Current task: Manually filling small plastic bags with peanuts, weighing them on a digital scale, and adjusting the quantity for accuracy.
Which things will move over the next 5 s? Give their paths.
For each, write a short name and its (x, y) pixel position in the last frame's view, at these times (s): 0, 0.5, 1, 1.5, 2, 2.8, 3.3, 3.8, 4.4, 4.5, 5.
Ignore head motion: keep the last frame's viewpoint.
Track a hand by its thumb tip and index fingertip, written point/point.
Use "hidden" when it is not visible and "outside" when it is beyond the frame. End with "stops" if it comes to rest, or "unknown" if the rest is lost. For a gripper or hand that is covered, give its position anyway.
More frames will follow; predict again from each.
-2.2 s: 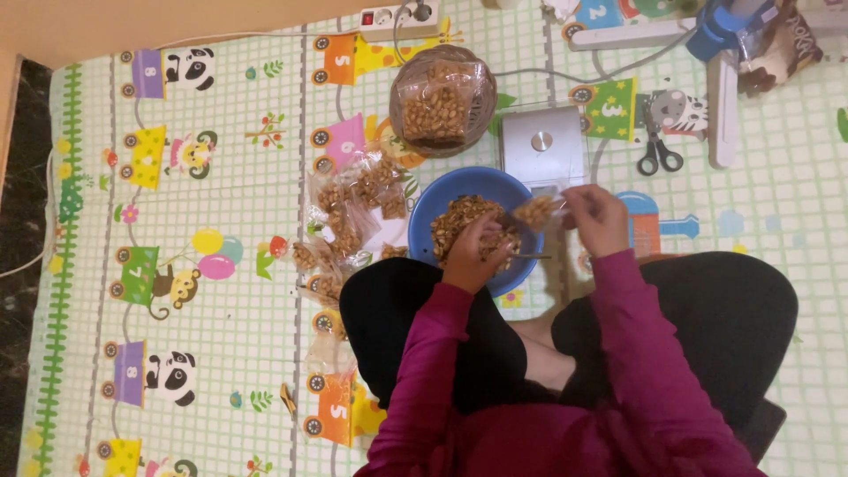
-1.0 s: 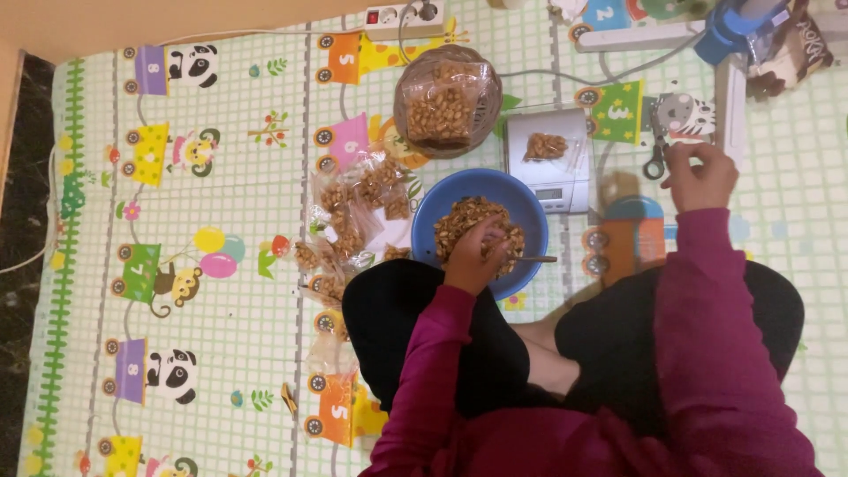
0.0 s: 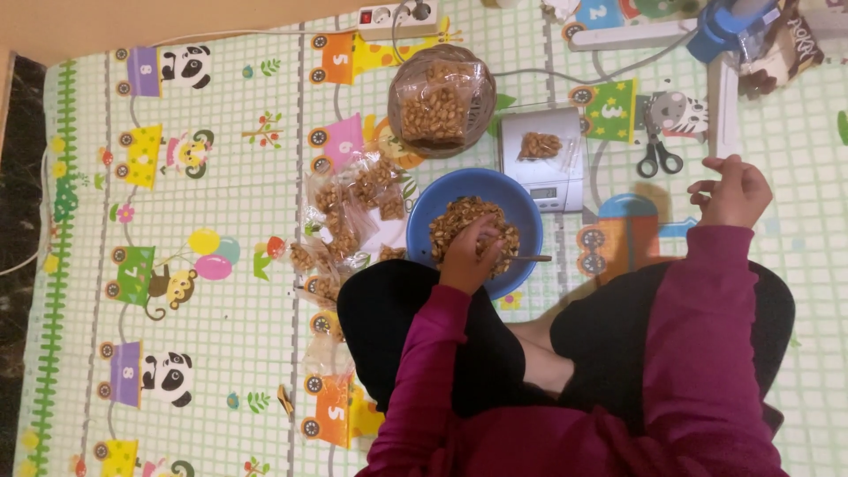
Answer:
small clear plastic bag of peanuts: (545, 147) (545, 147) (545, 147) (545, 147) (521, 201) (474, 233) (477, 237) (480, 243) (491, 248) stops
metal spoon: (519, 257) (519, 257) (519, 257) (519, 257) (519, 257) (519, 257) (512, 257) (528, 234) (523, 239) (526, 241) (531, 234)
left hand: (499, 246)/(493, 217) (498, 246)/(491, 217) (499, 239)/(493, 214) (497, 238)/(492, 215) (518, 247)/(494, 205) (476, 227)/(475, 206) (501, 238)/(481, 208) (515, 247)/(491, 211) (522, 256)/(503, 220) stops
right hand: (736, 159)/(722, 163) (700, 160)/(692, 158) (577, 168)/(587, 176) (575, 158)/(575, 162) (540, 205)/(536, 203) (551, 244)/(561, 237) (511, 264)/(514, 245) (558, 223)/(547, 221) (564, 225)/(551, 227) (564, 225)/(545, 229) (587, 215)/(570, 221)

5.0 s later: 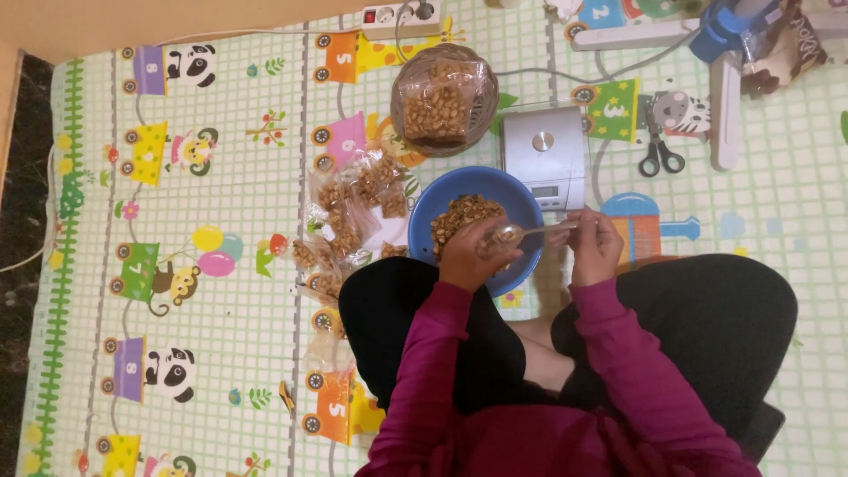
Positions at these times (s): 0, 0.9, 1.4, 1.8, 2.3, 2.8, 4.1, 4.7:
small clear plastic bag of peanuts: (494, 242) (482, 239) (498, 247) (536, 192) (545, 145) (552, 145) stops
metal spoon: (533, 231) (525, 242) (513, 237) (503, 234) stops
left hand: (523, 257)/(505, 218) (517, 245)/(490, 207) (526, 270)/(513, 225) (520, 248)/(495, 203) (516, 244)/(501, 212) (512, 241)/(499, 211) stops
right hand: (589, 212)/(572, 218) (545, 241)/(543, 242) (519, 253)/(521, 260) (563, 192)/(561, 194) (556, 156)/(558, 162) (622, 178)/(622, 174) (592, 169)/(599, 160) (583, 159)/(591, 155)

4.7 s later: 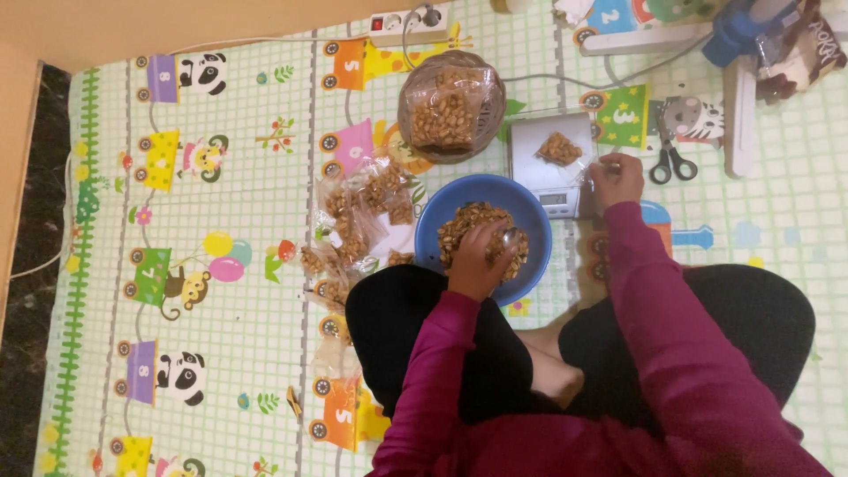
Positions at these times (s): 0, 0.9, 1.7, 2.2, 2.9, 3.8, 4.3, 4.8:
small clear plastic bag of peanuts: (562, 151) (558, 204) (479, 245) (486, 249) (478, 243) (499, 261) stops
metal spoon: (510, 241) (510, 241) (494, 280) (499, 266) (507, 243) (540, 229) (543, 237) (550, 228)
left hand: (516, 248)/(506, 219) (533, 266)/(510, 217) (503, 244)/(482, 214) (515, 255)/(493, 220) (456, 223)/(487, 213) (491, 227)/(517, 260) (504, 237)/(517, 253) (508, 238)/(513, 255)
right hand: (593, 165)/(602, 161) (575, 188)/(579, 185) (496, 279)/(492, 271) (491, 278)/(491, 264) (512, 246)/(507, 238) (590, 211)/(572, 213) (585, 209)/(570, 214) (600, 207)/(589, 207)

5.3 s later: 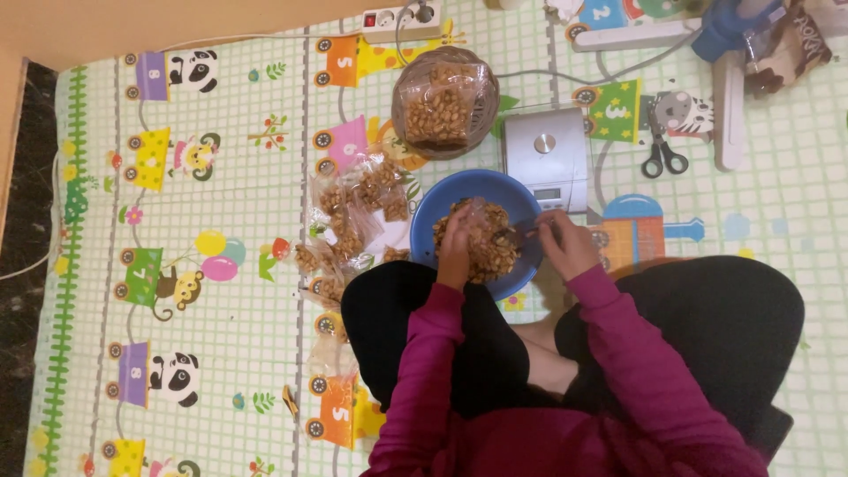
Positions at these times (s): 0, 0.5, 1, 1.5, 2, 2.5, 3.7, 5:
small clear plastic bag of peanuts: (477, 232) (510, 247) (545, 202) (546, 152) stops
metal spoon: (521, 235) (521, 252) (521, 269) stops
left hand: (465, 219)/(468, 203) (521, 259)/(506, 218) (505, 241)/(494, 219) (509, 242)/(502, 223) stops
right hand: (538, 228)/(534, 222) (533, 230)/(533, 241) (574, 185)/(572, 187) (581, 151)/(580, 145) (599, 197)/(608, 186) (596, 206)/(601, 188) (594, 176)/(599, 169) (575, 172)/(579, 176)

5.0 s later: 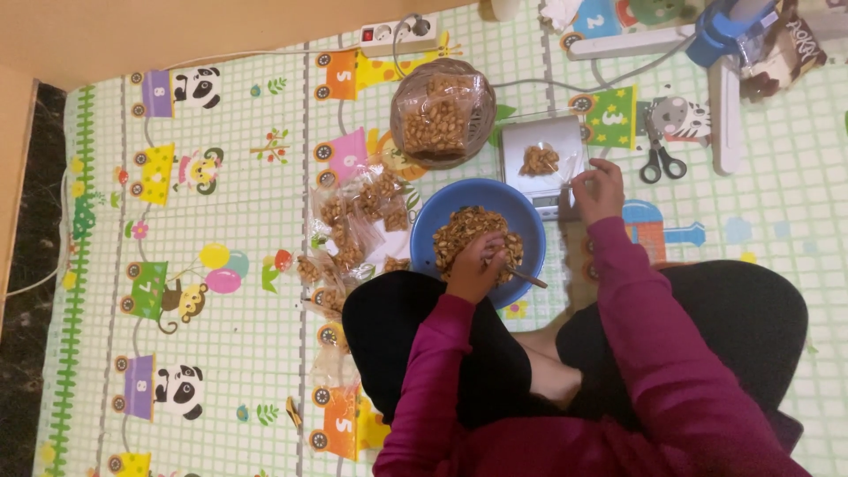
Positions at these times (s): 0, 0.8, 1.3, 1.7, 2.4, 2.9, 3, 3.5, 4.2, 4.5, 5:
small clear plastic bag of peanuts: (546, 163) (564, 207) (516, 262) stops
left hand: (504, 250)/(502, 233) (512, 257)/(503, 233) (536, 284)/(521, 242) (531, 276)/(514, 234) (516, 263)/(515, 250) (515, 261)/(513, 247) stops
right hand: (572, 179)/(577, 183) (583, 194)/(583, 196) (545, 256)/(544, 260) (536, 258)/(537, 247) (537, 252)/(537, 245) (534, 252)/(535, 250) (537, 250)/(535, 244) (538, 249)/(538, 248) (532, 252)/(533, 249) stops

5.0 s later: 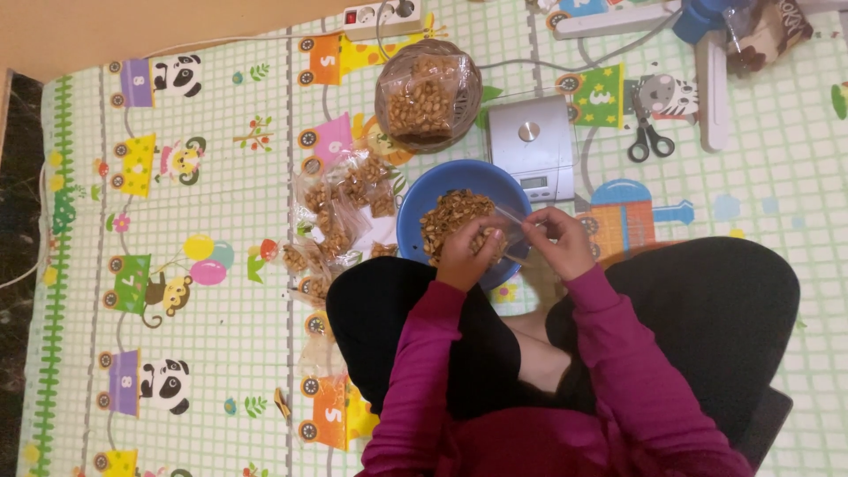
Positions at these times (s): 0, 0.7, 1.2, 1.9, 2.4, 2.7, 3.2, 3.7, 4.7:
left hand: (499, 234)/(502, 223) (502, 238)/(505, 226) (506, 240)/(508, 229) (505, 241)/(508, 231) (507, 244)/(511, 234) (506, 241)/(510, 232) (506, 240)/(508, 237) (499, 237)/(500, 241) (499, 235)/(499, 239)
right hand: (521, 228)/(524, 222) (522, 227)/(524, 225) (517, 227)/(519, 223) (519, 227)/(522, 227) (516, 227)/(516, 226) (514, 227)/(514, 226) (505, 229)/(503, 221) stops

